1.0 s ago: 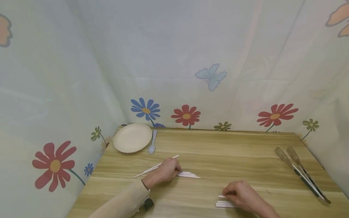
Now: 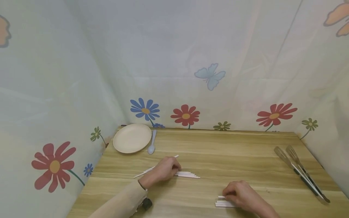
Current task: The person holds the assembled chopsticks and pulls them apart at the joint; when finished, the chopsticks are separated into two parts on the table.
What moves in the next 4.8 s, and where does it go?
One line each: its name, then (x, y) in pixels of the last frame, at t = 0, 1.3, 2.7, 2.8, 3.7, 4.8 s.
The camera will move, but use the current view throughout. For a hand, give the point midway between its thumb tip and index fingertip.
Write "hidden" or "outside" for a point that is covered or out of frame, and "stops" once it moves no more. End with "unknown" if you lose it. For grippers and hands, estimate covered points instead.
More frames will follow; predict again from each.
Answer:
white chopstick tip half: (142, 174) hidden (143, 172) (144, 172) (144, 172) (152, 169)
left hand: (176, 167) (155, 164) (149, 168) (149, 168) (149, 169) (155, 161)
right hand: (219, 194) (219, 195) (220, 195) (220, 195) (221, 196) (218, 178)

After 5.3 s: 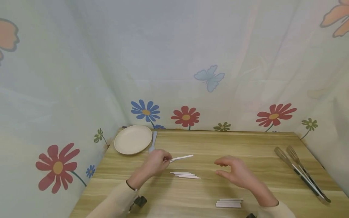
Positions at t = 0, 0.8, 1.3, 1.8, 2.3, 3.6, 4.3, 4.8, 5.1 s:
white chopstick tip half: (162, 162) (179, 162) (183, 163) (165, 153) (172, 160) (175, 168) stops
white chopstick handle half: (182, 157) (200, 162) (205, 163) (226, 157) (223, 162) (226, 176) (227, 181) (228, 184) (228, 185)
left hand: (168, 159) (185, 161) (189, 161) (168, 153) (176, 158) (179, 166) (179, 167) stops
right hand: (210, 167) (196, 160) (197, 161) (219, 155) (214, 160) (216, 174) (218, 179) (218, 182) (219, 183)

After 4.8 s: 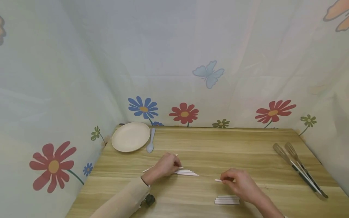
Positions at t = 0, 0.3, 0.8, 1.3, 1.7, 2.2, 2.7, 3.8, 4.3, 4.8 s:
white chopstick handle half: (226, 182) (227, 182) (227, 187) (228, 189) (229, 192) (229, 193) (230, 194) stops
white chopstick tip half: (148, 170) (148, 170) (148, 170) (148, 170) (148, 170) (148, 170) (148, 170) (151, 168) (151, 168) (153, 165)
white chopstick handle half: (176, 155) (176, 155) (176, 155) (176, 155) (176, 155) (176, 155) (176, 155) (168, 160) (169, 160) (174, 157)
left hand: (177, 166) (177, 166) (177, 167) (176, 166) (171, 162) (163, 163) (157, 163) (154, 166) (153, 165) (155, 161)
right hand: (217, 180) (217, 181) (218, 184) (219, 187) (220, 189) (221, 190) (220, 190) (221, 193) (221, 193) (221, 182)

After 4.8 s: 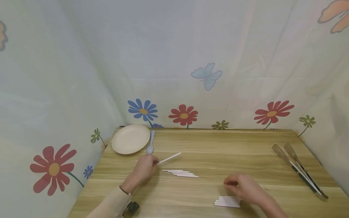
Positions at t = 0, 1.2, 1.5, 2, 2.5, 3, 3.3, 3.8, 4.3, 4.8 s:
white chopstick tip half: (152, 166) (174, 158) (176, 158) (181, 161) (164, 152) (173, 157) (172, 159) (171, 162) (171, 165) (171, 167)
white chopstick handle half: (171, 157) (195, 158) (198, 160) (203, 161) (226, 156) (223, 162) (222, 166) (222, 173) (223, 180) (225, 186)
left hand: (155, 163) (176, 155) (179, 156) (183, 159) (166, 151) (173, 155) (172, 157) (171, 160) (170, 163) (171, 165)
right hand: (220, 183) (205, 159) (202, 158) (202, 159) (223, 155) (221, 161) (220, 165) (221, 172) (222, 179) (223, 184)

